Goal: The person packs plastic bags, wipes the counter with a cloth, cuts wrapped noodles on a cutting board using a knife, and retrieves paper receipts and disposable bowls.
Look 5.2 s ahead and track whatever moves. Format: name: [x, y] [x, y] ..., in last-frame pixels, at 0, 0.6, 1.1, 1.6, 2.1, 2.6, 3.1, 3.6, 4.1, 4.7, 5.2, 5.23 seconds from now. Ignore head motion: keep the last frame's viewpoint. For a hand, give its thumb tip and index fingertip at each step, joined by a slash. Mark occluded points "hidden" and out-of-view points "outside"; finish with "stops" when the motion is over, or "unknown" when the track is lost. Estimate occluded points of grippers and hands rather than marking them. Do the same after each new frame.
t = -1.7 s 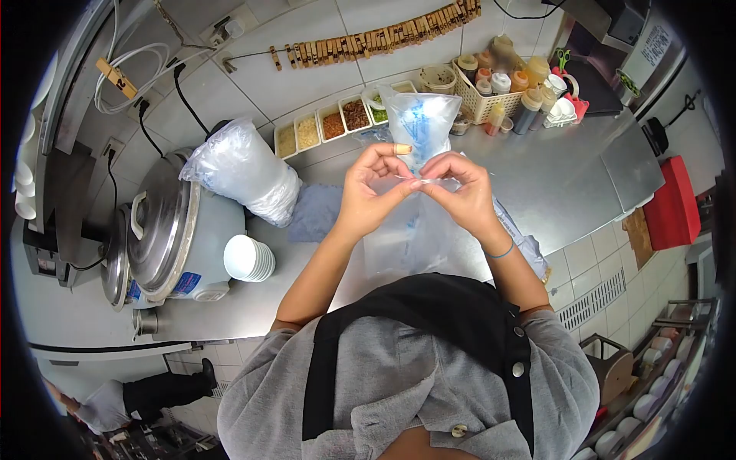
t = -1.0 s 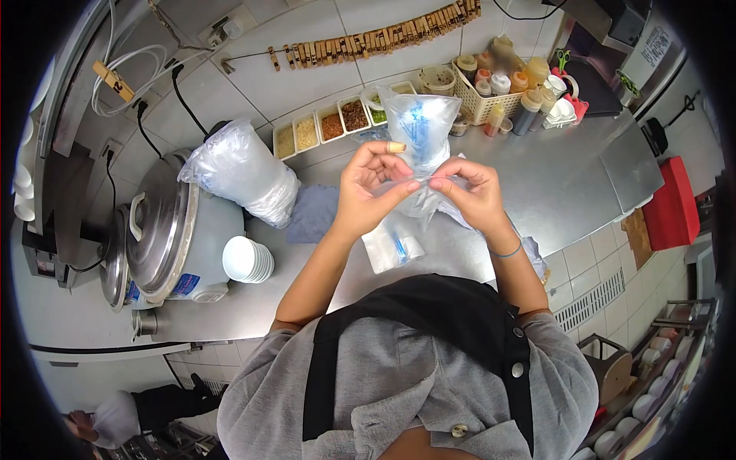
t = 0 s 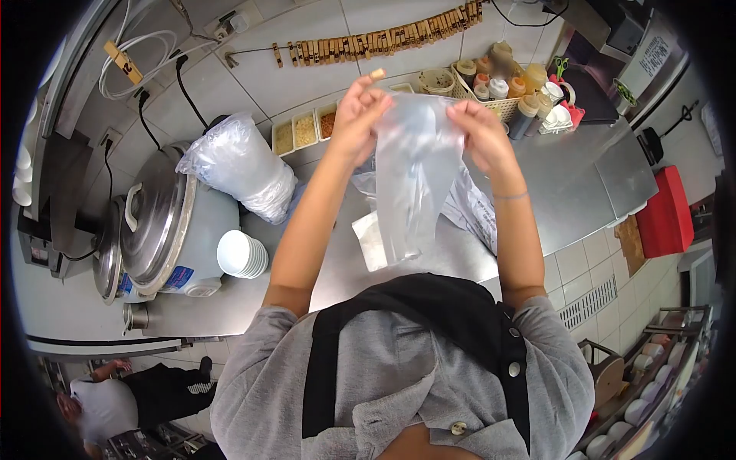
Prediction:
clear plastic bag: [414, 172] [412, 112] [413, 118] [415, 114] hidden hidden hidden hidden hidden hidden hidden hidden
clear plastic bag: hidden [399, 193] [399, 193] [399, 193] [399, 193] [384, 212] [408, 203] [437, 221] [413, 142] [410, 96] [409, 104] [409, 103]
left hand: [389, 96]/[381, 69] [401, 135]/[390, 122] [400, 159]/[390, 140] [400, 159]/[381, 138] [371, 182]/[353, 157] [375, 180]/[368, 144] [414, 189]/[402, 145] [410, 175]/[408, 134] [388, 97]/[378, 84] [388, 131]/[387, 118] [395, 153]/[377, 124] [395, 152]/[376, 120]
right hand: [450, 103]/[452, 114] [441, 135]/[436, 135] [438, 149]/[440, 139] [404, 134]/[428, 104] [421, 172]/[452, 146] [402, 187]/[405, 182] [427, 171]/[421, 175] [433, 172]/[429, 176] [437, 82]/[442, 92] [444, 118]/[439, 118] [442, 131]/[438, 122] [442, 123]/[440, 113]

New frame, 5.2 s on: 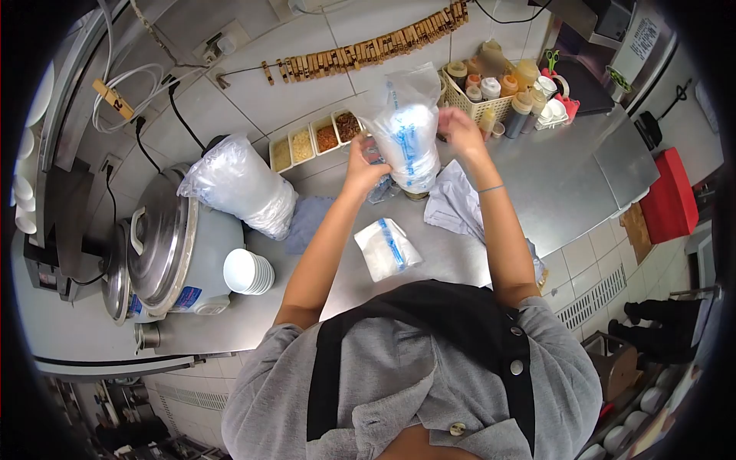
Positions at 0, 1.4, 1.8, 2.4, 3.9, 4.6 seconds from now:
flat white pack of bags with blue stripe: [386, 250] [387, 248] [387, 251] [402, 242] [405, 229] [411, 219]
crumpled clear wrapper with blue print: [383, 189] [383, 189] [383, 189] [383, 189] [369, 195] [369, 188]
left hand: [390, 163]/[369, 132] [379, 227]/[369, 205] [381, 235]/[373, 212] [384, 198]/[378, 187] [398, 230]/[406, 227] [405, 229]/[403, 217]
right hand: [435, 130]/[432, 119] [401, 257]/[404, 233] [403, 247]/[401, 235] [408, 244]/[409, 223] [406, 221]/[412, 198] [414, 205]/[411, 208]

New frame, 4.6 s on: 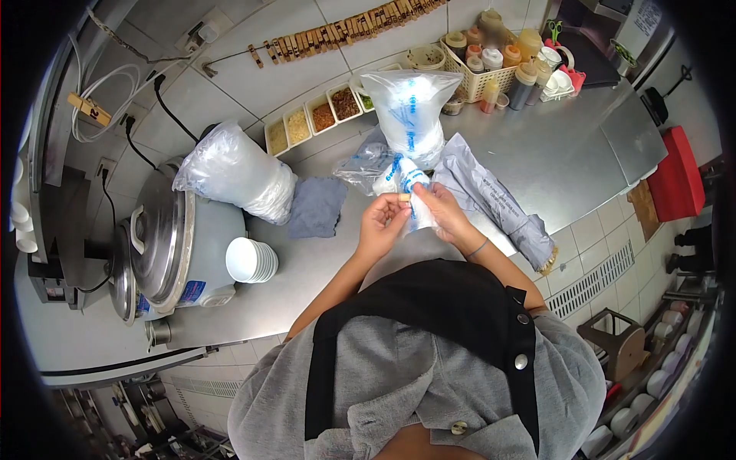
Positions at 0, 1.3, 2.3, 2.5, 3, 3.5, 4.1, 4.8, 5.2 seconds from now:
upright stack of opened blue-printed plastic bags: [411, 117] [402, 115] [324, 161] [256, 194] [222, 222] [234, 212] [234, 214] stops
flat white pack of bags with blue stripe: [414, 198] [433, 215] stops
blue cloth: [316, 207] [316, 207] [357, 181] [366, 175] [353, 186] [353, 186] [353, 186] [351, 180] [348, 179]
gray-blue cloth: hidden [370, 148] [370, 148] [370, 148] [370, 148] [376, 143] [369, 138] [390, 159] [434, 136]
left hand: [408, 208]/[405, 196] [395, 166]/[339, 134] [336, 213]/[312, 196] [376, 208]/[359, 189] [287, 243]/[247, 258] [242, 208]/[182, 210] [245, 214]/[186, 213] [380, 190]/[365, 164] [369, 192]/[360, 165]
right hand: [417, 182]/[413, 186] [379, 126]/[425, 76] [272, 184]/[266, 126] [240, 209]/[222, 160] [222, 233]/[214, 187] [376, 157]/[373, 145] [374, 141]/[369, 137] [395, 148]/[394, 144] [442, 124]/[438, 123]

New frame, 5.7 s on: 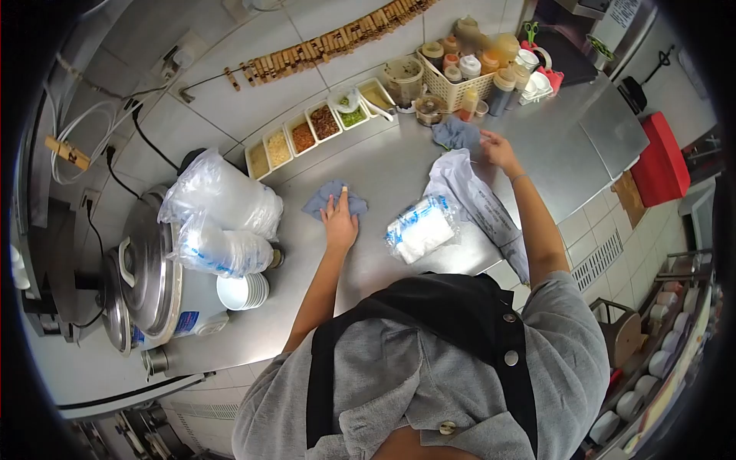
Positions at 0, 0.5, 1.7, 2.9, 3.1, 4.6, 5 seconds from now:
blue cloth: [333, 201] [335, 202] [334, 201] [333, 202] [333, 199] [344, 250] [350, 206]
gray-blue cloth: [455, 135] [471, 123] [492, 165] [562, 214] [512, 178] [497, 178] [497, 178]
long paper-wrapped bundle: [477, 207] [477, 207] [477, 207] [477, 207] [477, 207] [534, 346] [565, 357]
left hand: [354, 213]/[344, 186] [354, 214]/[345, 187] [355, 213]/[343, 189] [354, 212]/[343, 191] [353, 212]/[342, 191] [347, 282]/[326, 250] [491, 232]/[488, 211]
right hand: [478, 136]/[479, 127] [478, 119]/[478, 111] [476, 115]/[481, 103] [566, 213]/[561, 204] [513, 187]/[523, 159] [520, 359]/[532, 347] [545, 362]/[556, 351]

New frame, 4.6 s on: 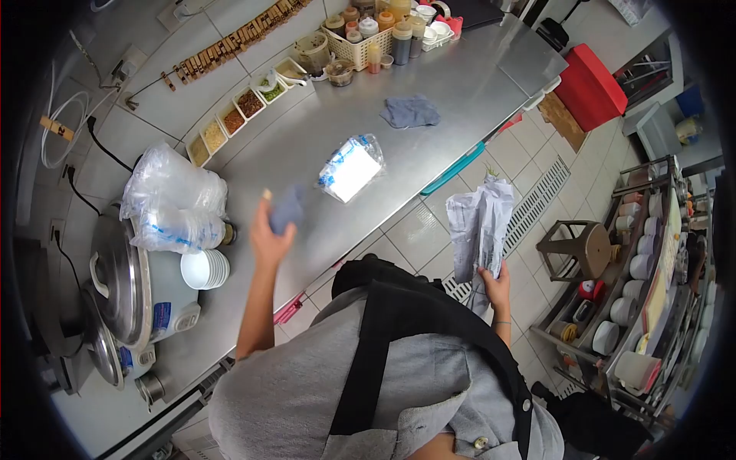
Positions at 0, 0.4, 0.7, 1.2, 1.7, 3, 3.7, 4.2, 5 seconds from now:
flat white pack of bags with blue stripe: [350, 168] [350, 168] [350, 168] [350, 168] [350, 168] [350, 168] [350, 168] [350, 168] [439, 81]
blue cloth: [286, 208] [283, 168] stops
gray-blue cloth: [409, 112] [409, 112] [413, 111] [417, 104] [497, 120] [571, 90] [522, 106] [476, 104] [476, 104]
long paper-wrapped bundle: [483, 239] [512, 244] [522, 236] [541, 193] [540, 173] [591, 153] [561, 107] [539, 109] [446, 87]
left hand: [289, 219]/[264, 193] [408, 148]/[399, 130] [411, 130]/[402, 115] [448, 125]/[455, 104] [504, 115]/[505, 100] [578, 83]/[572, 77] [537, 102]/[528, 86] [438, 116]/[419, 103] [456, 97]/[443, 84]
right hand: [480, 267]/[489, 254] [509, 266]/[517, 255] [520, 260]/[527, 249] [542, 214]/[546, 209] [549, 190]/[551, 186] [594, 161]/[595, 164] [580, 113]/[574, 110] [569, 113]/[558, 112] [501, 60]/[484, 78]

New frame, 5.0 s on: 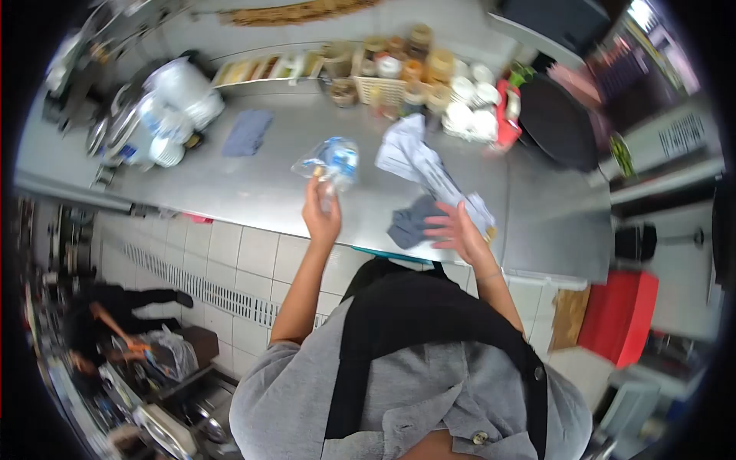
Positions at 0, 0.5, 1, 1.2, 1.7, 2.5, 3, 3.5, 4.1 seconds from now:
flat white pack of bags with blue stripe: [333, 163] [515, 305] hidden hidden hidden hidden hidden hidden hidden
gray-blue cloth: [413, 222] [413, 222] [413, 222] [413, 222] [413, 222] [413, 222] [413, 222] [423, 218] [308, 197]
left hand: [334, 190]/[315, 168] [472, 271]/[480, 250] [451, 252]/[453, 231] [440, 262]/[438, 242] [427, 254]/[424, 236] [416, 247]/[417, 221] [416, 245]/[416, 222] [406, 235]/[415, 219] [301, 189]/[306, 168]
right hand: [462, 199]/[438, 202] [519, 321]/[518, 321] [492, 258]/[495, 252] [490, 255]/[493, 249] [497, 267]/[501, 261] [463, 236]/[486, 216] stops

